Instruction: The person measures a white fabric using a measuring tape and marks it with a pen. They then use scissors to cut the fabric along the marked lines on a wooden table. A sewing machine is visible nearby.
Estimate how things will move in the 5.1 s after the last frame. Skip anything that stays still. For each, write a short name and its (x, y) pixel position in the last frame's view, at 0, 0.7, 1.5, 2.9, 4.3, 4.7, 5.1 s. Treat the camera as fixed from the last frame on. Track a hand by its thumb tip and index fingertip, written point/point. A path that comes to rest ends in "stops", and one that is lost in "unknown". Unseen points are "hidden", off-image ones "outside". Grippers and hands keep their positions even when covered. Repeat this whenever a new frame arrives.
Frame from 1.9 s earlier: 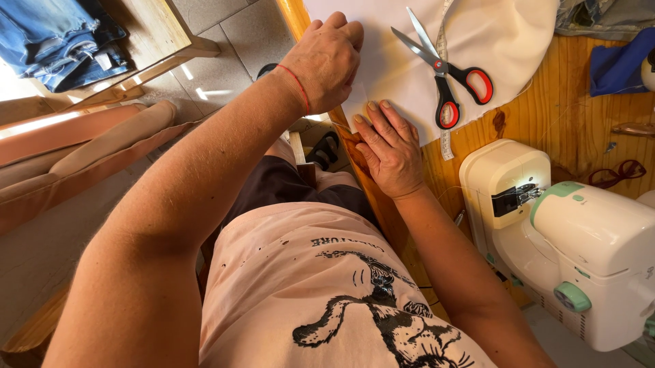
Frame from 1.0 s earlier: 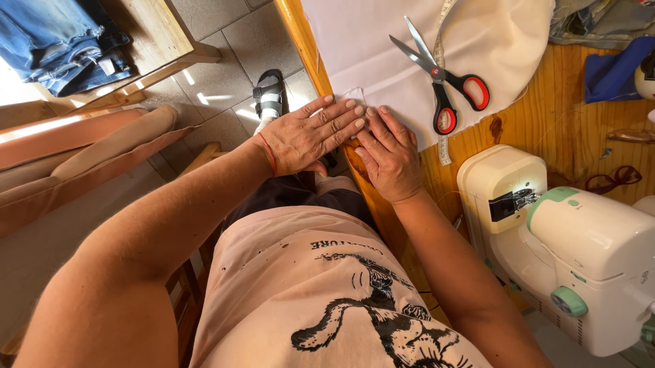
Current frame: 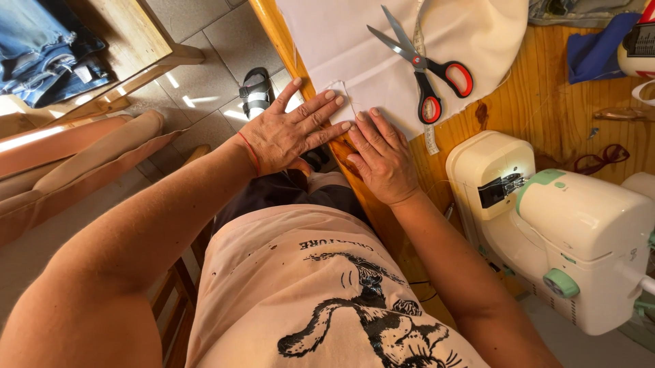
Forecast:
red and black scissors: (423, 66) (422, 67) (421, 68) (387, 177) (379, 174) stops
left hand: (309, 179)/(351, 124) (311, 175)/(353, 123) (316, 174)/(352, 119) (316, 168)/(353, 121) stops
right hand: (347, 154)/(348, 126) (451, 99)/(452, 77) (434, 106)/(450, 83) (392, 210)/(400, 207) (379, 208)/(385, 204) stops

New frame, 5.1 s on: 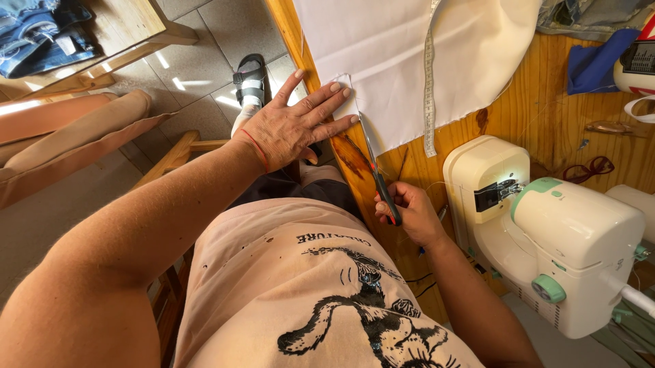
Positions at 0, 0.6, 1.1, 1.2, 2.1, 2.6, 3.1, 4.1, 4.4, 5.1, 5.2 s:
red and black scissors: (376, 172) (374, 172) (375, 168) (374, 168) (374, 164) (373, 162) (373, 160) (373, 151) (372, 150) (371, 147) (370, 145)
right hand: (372, 205)/(378, 202) (370, 205)/(376, 202) (371, 201)/(377, 199) (371, 200)/(377, 198) (370, 197)/(377, 195) (370, 194)/(376, 192) (369, 194)/(376, 192) (369, 185)/(376, 183) stops

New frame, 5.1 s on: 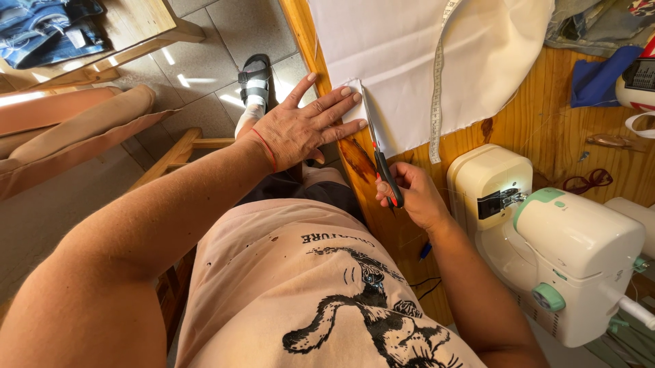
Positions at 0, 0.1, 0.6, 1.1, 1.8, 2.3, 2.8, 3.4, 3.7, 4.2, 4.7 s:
red and black scissors: (378, 151) (377, 150) (377, 147) (379, 149) (434, 96) (427, 101) (417, 95) (428, 75) stops
small white fabric strip: (353, 108) (352, 108) (353, 108) (353, 108) (356, 113) (344, 77) (334, 44) (331, 39) (333, 32) stops
left hand: (318, 161)/(364, 123) (319, 161)/(364, 123) (319, 161)/(364, 123) (320, 162)/(365, 121) (355, 139)/(348, 98) (341, 64)/(344, 48) (320, 4)/(325, 2) (319, 8)/outside outside outside outside
right hand: (373, 185)/(381, 184) (373, 184)/(381, 183) (373, 182)/(381, 181) (376, 186)/(382, 185) (399, 128)/(415, 121) (395, 133)/(412, 121) (426, 128)/(446, 105) (333, 124)/(341, 86) (321, 129)/(334, 83) stops

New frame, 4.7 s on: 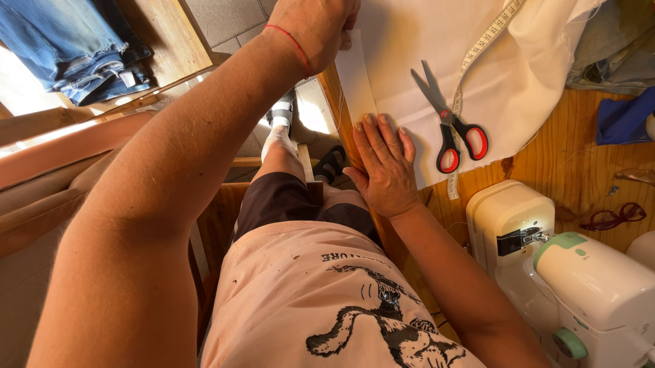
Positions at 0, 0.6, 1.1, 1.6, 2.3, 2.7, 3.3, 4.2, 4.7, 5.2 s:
red and black scissors: (447, 118) (447, 118) (447, 118) (447, 118) (447, 118) (447, 118) (446, 120) (460, 136) (400, 187) (396, 180)
left hand: (335, 41)/(339, 31) (333, 40)/(339, 31) (339, 37)/(339, 33) (346, 48)/(338, 65) (363, 106)/(357, 49) (361, 106)/(358, 52) (368, 126)/(357, 50) stops
right hand: (345, 166)/(357, 128) (346, 164)/(357, 128) (345, 164)/(356, 127) (346, 163)/(357, 127) (345, 163)/(356, 127) (345, 163)/(356, 128) (455, 147)/(461, 126) (447, 181)/(452, 171) (409, 224)/(404, 223) (399, 218)/(398, 215)

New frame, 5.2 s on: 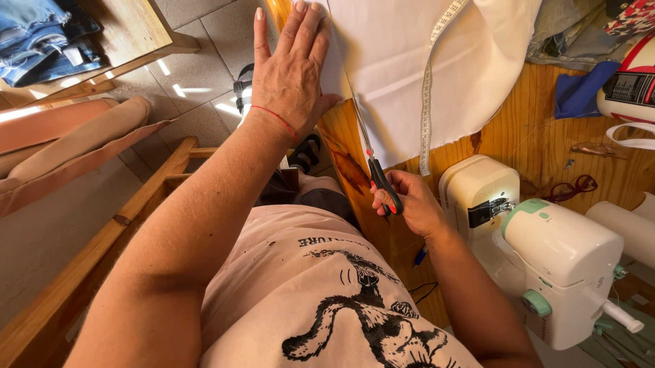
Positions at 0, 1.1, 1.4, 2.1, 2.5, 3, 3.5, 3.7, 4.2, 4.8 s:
red and black scissors: (370, 157) (369, 157) (368, 154) (366, 149) (365, 149) (363, 143) (363, 141) (363, 140) (363, 136) (362, 133)
right hand: (375, 195)/(374, 192) (371, 194)/(373, 191) (371, 190)/(371, 189) (366, 184)/(368, 184) (364, 183)/(367, 183) (364, 179)/(367, 179) (364, 176)/(367, 177) (365, 177)/(369, 178) (365, 173)/(367, 172) (364, 170)/(367, 170)

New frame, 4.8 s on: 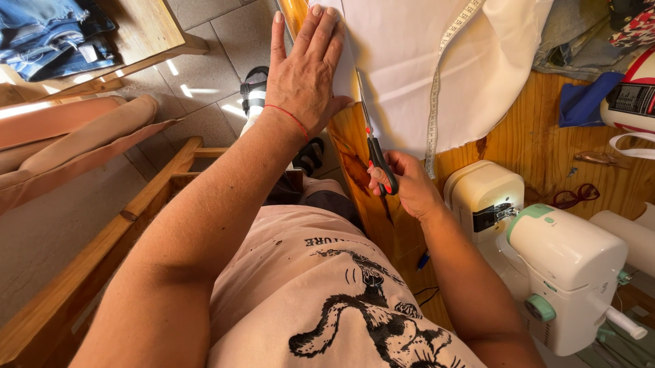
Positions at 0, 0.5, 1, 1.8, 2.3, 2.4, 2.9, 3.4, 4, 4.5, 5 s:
red and black scissors: (370, 135) (371, 132) (371, 132) (370, 128) (370, 128) (370, 128) (370, 126) (369, 122) (369, 118) (368, 116) (366, 109)
right hand: (371, 171)/(373, 172) (370, 168)/(373, 167) (370, 169)/(374, 168) (372, 165)/(374, 164) (371, 165)/(375, 165) (371, 165)/(375, 165) (370, 163)/(374, 164) (370, 160)/(374, 160) (370, 156)/(374, 156) (370, 154)/(373, 154) (368, 147)/(370, 148)

